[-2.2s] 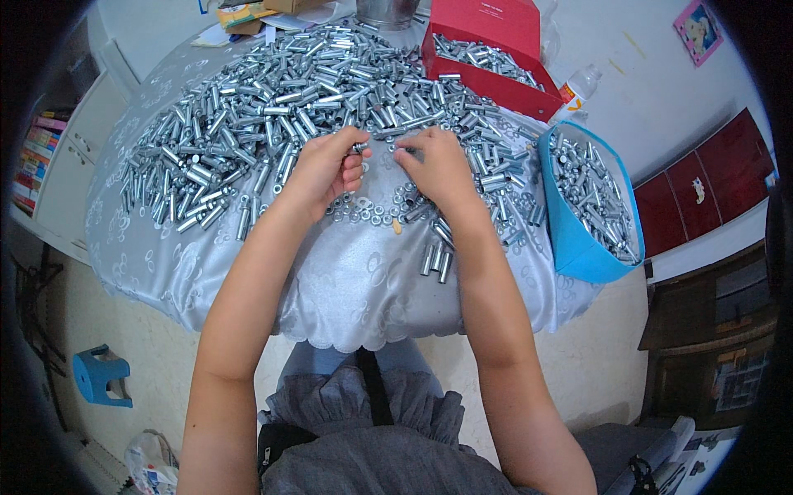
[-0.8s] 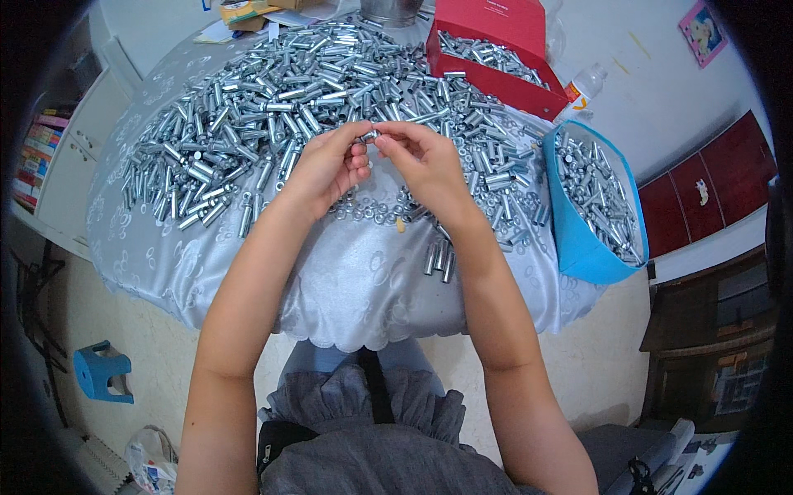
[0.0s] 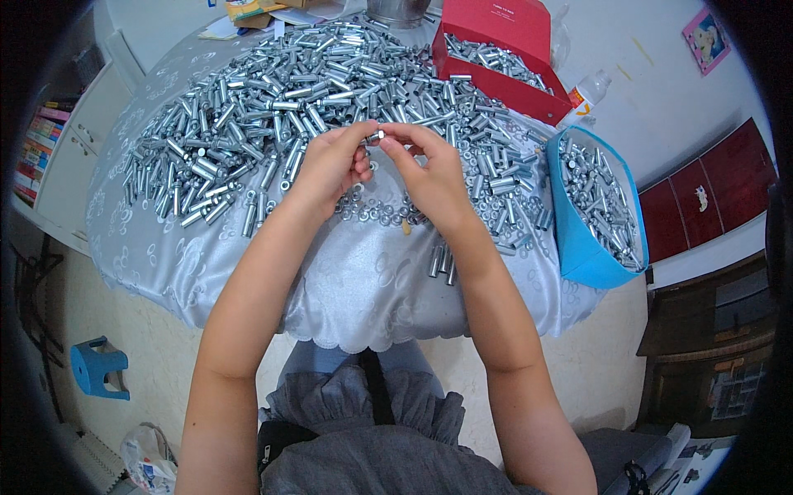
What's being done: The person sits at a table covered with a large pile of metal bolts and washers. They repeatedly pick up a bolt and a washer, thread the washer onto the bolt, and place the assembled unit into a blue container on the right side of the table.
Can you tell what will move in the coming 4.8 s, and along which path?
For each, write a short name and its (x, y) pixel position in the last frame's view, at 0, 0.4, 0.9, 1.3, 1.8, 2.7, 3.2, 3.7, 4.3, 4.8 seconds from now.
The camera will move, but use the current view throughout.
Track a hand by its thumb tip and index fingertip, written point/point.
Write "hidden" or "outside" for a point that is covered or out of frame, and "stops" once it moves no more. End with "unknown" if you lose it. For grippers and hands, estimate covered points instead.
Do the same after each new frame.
silver sleeved anchor bolt: (369, 137) (364, 143) (369, 143) (368, 148) (364, 146) (366, 147) (366, 149) (372, 149) (381, 159) (397, 162)
small silver hex nut: (380, 134) (377, 140) (383, 144) (380, 150) (379, 147) (378, 149) (379, 151) (385, 150) hidden hidden
left hand: (371, 122)/(367, 145) (358, 113)/(364, 136) (362, 113)/(363, 136) (366, 116)/(366, 140) (358, 114)/(358, 139) (364, 117)/(361, 140) (364, 118)/(365, 141) (370, 120)/(374, 142) (386, 128)/(384, 156) (393, 144)/(389, 144)
right hand: (388, 144)/(384, 130) (386, 145)/(385, 140) (390, 161)/(393, 134) (392, 157)/(391, 145) (387, 164)/(390, 141) (389, 166)/(397, 146) (386, 171)/(394, 159) (381, 159)/(392, 147) (384, 149)/(395, 161) (397, 136)/(405, 179)

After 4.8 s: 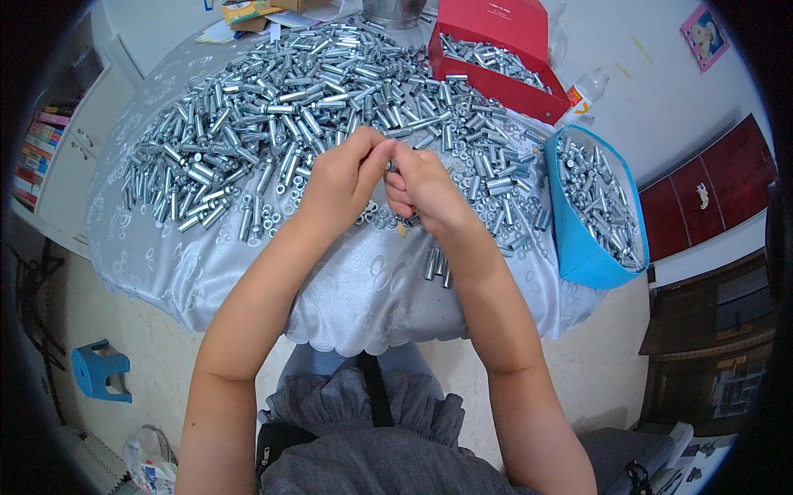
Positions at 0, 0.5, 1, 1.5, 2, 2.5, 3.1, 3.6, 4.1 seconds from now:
silver threaded bolt: hidden hidden hidden (435, 191) (433, 189) (424, 145) (413, 146) (408, 141) (389, 139)
silver metal sleeve: hidden hidden hidden hidden (412, 204) (396, 166) (397, 163) (396, 156) (371, 134)
left hand: (386, 146)/(382, 146) (391, 144)/(377, 181) (317, 95)/(357, 122) (410, 187)/(405, 166) (404, 206)/(410, 197) (400, 178)/(394, 142) (401, 178)/(394, 141) (395, 165)/(390, 131) (383, 136)/(377, 133)
right hand: (390, 138)/(399, 181) (438, 104)/(424, 151) (488, 102)/(474, 128) (486, 106)/(481, 127) (435, 176)/(450, 176) (427, 131)/(430, 130) (420, 128)/(423, 123) (417, 126)/(414, 126) (401, 142)/(396, 159)

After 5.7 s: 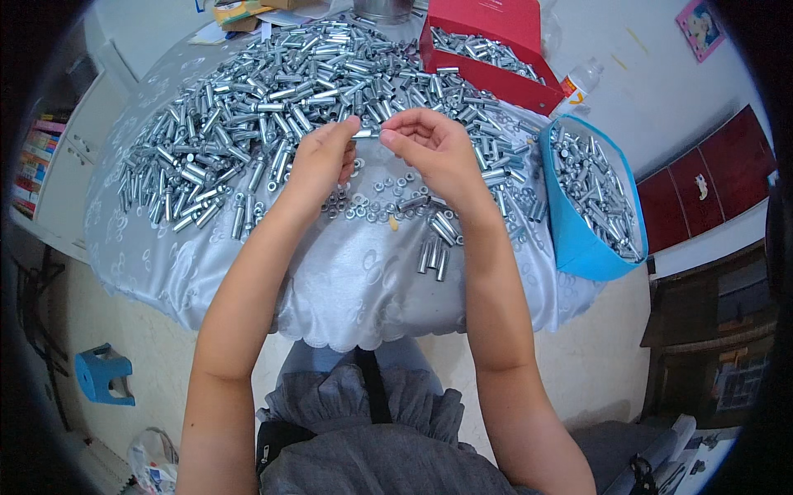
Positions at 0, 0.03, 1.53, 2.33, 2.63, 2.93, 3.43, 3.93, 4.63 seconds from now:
silver threaded bolt: (370, 134) (371, 134) (372, 138) (354, 151) (354, 152) (356, 155) (370, 168) stops
silver metal sleeve: (362, 134) (362, 134) hidden (345, 154) (344, 155) (348, 156) hidden hidden hidden
left hand: (358, 116)/(344, 146) (358, 116)/(344, 146) (374, 125)/(362, 151) (353, 134)/(351, 159) (354, 137)/(352, 161) (359, 140)/(356, 162) (372, 155)/(371, 176) stops
right hand: (387, 138)/(387, 129) (386, 138)/(387, 129) (385, 138)/(385, 131) (376, 144)/(377, 144) (386, 150)/(389, 146) (438, 140)/(438, 133) (514, 221)/(505, 216) (502, 229)/(497, 219) (499, 227)/(492, 209)

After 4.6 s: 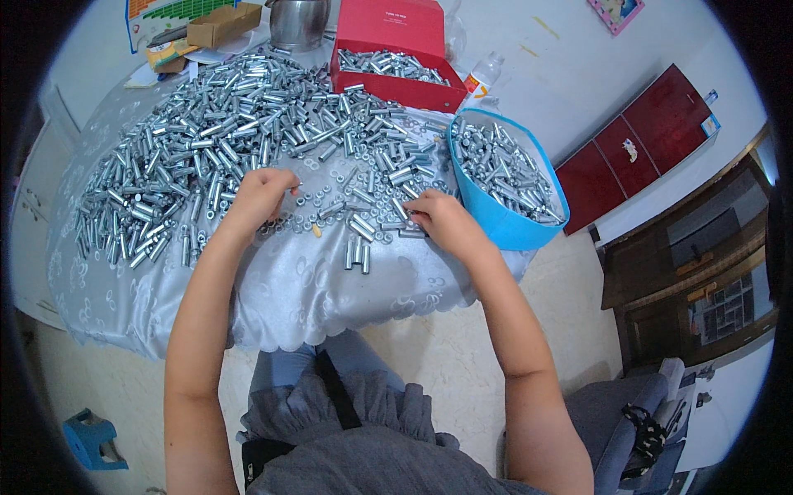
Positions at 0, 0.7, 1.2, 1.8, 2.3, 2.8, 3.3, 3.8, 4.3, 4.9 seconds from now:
silver threaded bolt: (292, 187) (291, 187) (295, 187) (295, 190) (295, 189) (292, 182) (275, 157) (276, 161) (278, 165) (291, 175)
small silver washer: hidden hidden hidden (410, 207) (407, 205) (356, 159) (308, 169) (310, 179) (306, 189) (298, 173)
left hand: (293, 179)/(294, 196) (292, 180)/(294, 195) (294, 181)/(295, 197) (295, 182)/(295, 197) (297, 180)/(296, 196) (293, 174)/(294, 189) (273, 151)/(278, 165) (276, 155)/(280, 169) (278, 156)/(282, 171) (290, 166)/(292, 182)
right hand: (416, 219)/(406, 205) (411, 221)/(405, 207) (406, 219)/(403, 209) (406, 217)/(407, 213) (409, 210)/(410, 205) (358, 164)/(358, 157) (306, 176)/(309, 168) (311, 188)/(309, 173) (315, 196)/(312, 186) (303, 173)/(302, 175)

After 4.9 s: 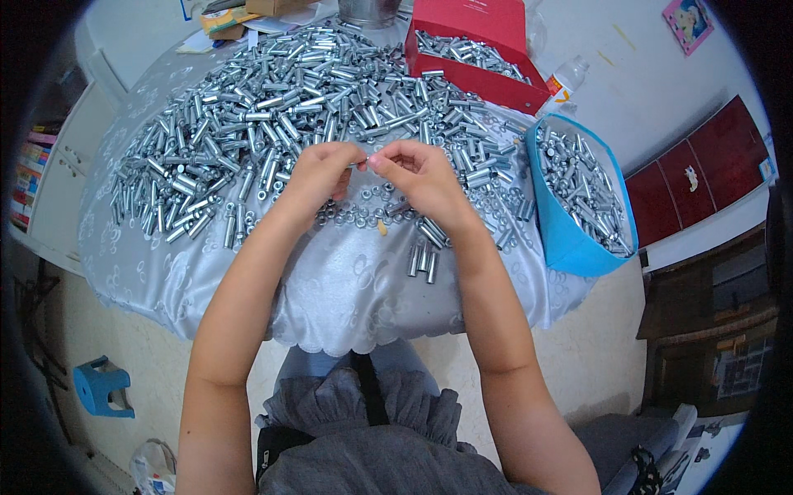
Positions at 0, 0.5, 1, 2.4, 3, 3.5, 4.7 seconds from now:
silver threaded bolt: (359, 162) (358, 168) (358, 171) (366, 158) (340, 149) (363, 154) (360, 160)
silver metal sleeve: hidden (349, 167) (348, 173) hidden (329, 153) hidden (354, 160)
small silver hex nut: hidden hidden hidden hidden (413, 169) (404, 167) (370, 161)
left hand: (360, 153)/(361, 170) (357, 154)/(361, 173) (357, 154)/(358, 173) (369, 146)/(366, 164) (346, 134)/(346, 151) (361, 151)/(362, 161) (354, 133)/(360, 150)
right hand: (374, 162)/(372, 163) (373, 162)/(373, 160) (374, 164)/(369, 169) (392, 148)/(395, 132) (419, 176)/(420, 167) (406, 171)/(408, 162) (374, 167)/(379, 144)

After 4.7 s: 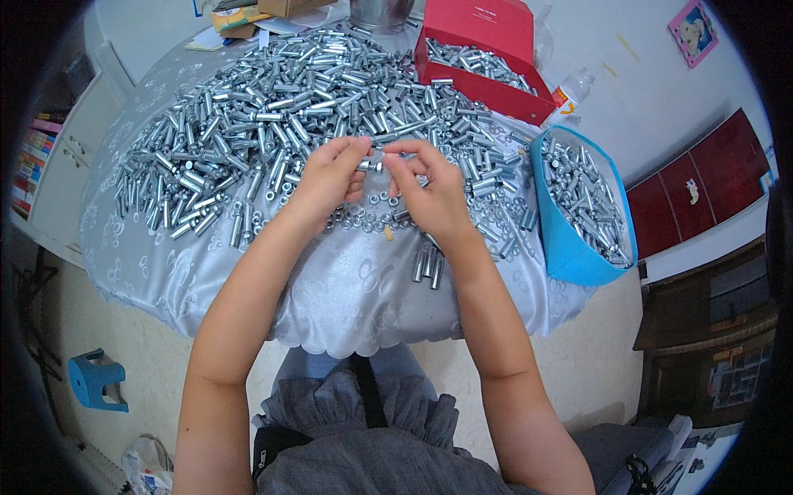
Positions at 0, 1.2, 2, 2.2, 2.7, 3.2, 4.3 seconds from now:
left hand: (364, 138)/(369, 155) (364, 138)/(365, 157) (367, 139)/(369, 161) (366, 139)/(368, 161) (367, 140)/(370, 160) (367, 140)/(372, 160) (351, 126)/(318, 96)
right hand: (383, 172)/(388, 150) (387, 182)/(390, 161) (379, 183)/(381, 158) (387, 186)/(386, 166) (385, 185)/(386, 161) (381, 180)/(383, 164) (459, 126)/(445, 137)

